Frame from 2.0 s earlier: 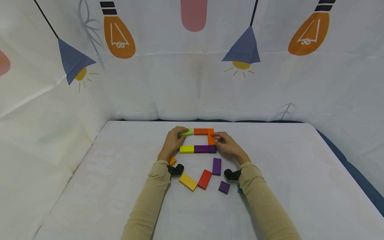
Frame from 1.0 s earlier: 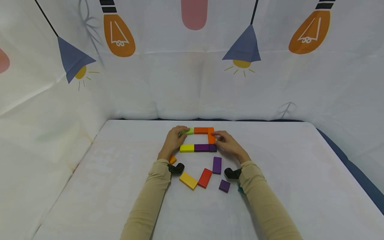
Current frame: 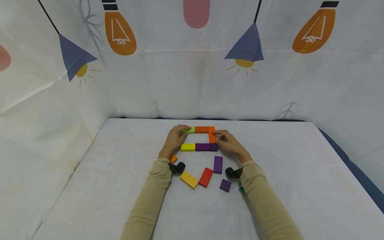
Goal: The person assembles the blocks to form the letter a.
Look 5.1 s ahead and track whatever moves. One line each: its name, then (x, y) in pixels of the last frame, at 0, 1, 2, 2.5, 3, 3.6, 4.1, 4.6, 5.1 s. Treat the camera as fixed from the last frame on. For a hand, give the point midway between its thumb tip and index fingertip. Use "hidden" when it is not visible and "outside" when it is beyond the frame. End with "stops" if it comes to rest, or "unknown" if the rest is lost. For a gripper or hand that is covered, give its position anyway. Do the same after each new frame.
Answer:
left hand: (189, 131) (189, 131) (189, 132) (189, 132) (189, 132) (185, 126) (185, 123) (187, 124) (180, 129)
right hand: (215, 138) (215, 138) (216, 139) (216, 139) (215, 139) (217, 136) (220, 146) (220, 156) (218, 164)

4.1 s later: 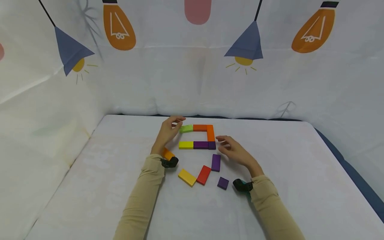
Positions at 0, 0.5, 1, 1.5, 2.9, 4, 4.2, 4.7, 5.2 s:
left hand: (183, 121) (186, 122) (179, 127) (173, 138) (171, 155) stops
right hand: (218, 144) (218, 154) (217, 162) (217, 164) (217, 165) (219, 164) (218, 162) (218, 159) (221, 163)

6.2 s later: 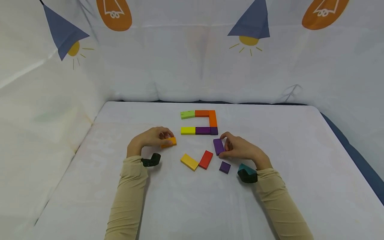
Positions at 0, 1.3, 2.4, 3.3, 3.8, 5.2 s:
purple rectangular block: (219, 147) (217, 144) (215, 141) stops
right hand: (221, 149) (220, 147) (219, 144) (218, 144) (218, 144) (212, 148)

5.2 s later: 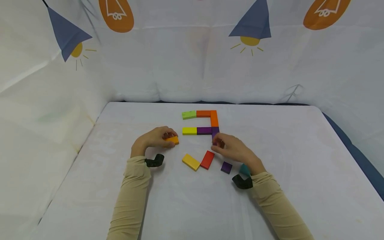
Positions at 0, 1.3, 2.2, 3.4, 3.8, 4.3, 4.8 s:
red block: (208, 160) (207, 164) (208, 173) (208, 178) stops
left hand: (175, 142) (181, 134) stops
right hand: (213, 149) (200, 160) (198, 164) (195, 168) stops

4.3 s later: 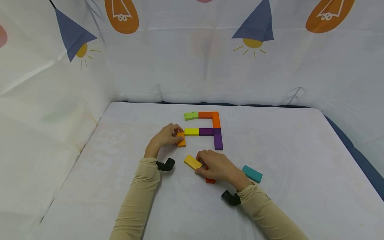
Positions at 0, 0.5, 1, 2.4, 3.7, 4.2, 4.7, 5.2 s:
golden yellow block: (193, 163) (192, 162) (192, 162) (187, 154) stops
right hand: (197, 169) (198, 169) (197, 167) (191, 160) (190, 159) (190, 159) (190, 159) (194, 158)

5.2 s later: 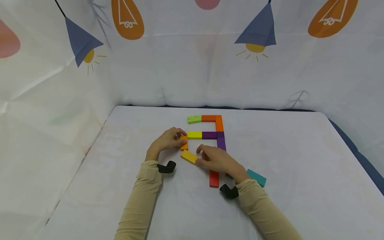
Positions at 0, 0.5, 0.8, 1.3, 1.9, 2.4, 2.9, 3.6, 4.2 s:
red block: (214, 179) (214, 179) (214, 179) (215, 177) (210, 175) (210, 167) (209, 163) stops
left hand: (186, 139) (193, 148) (197, 160) stops
right hand: (197, 161) (209, 169) (213, 171) (215, 176) (213, 175) (214, 168) (214, 166) stops

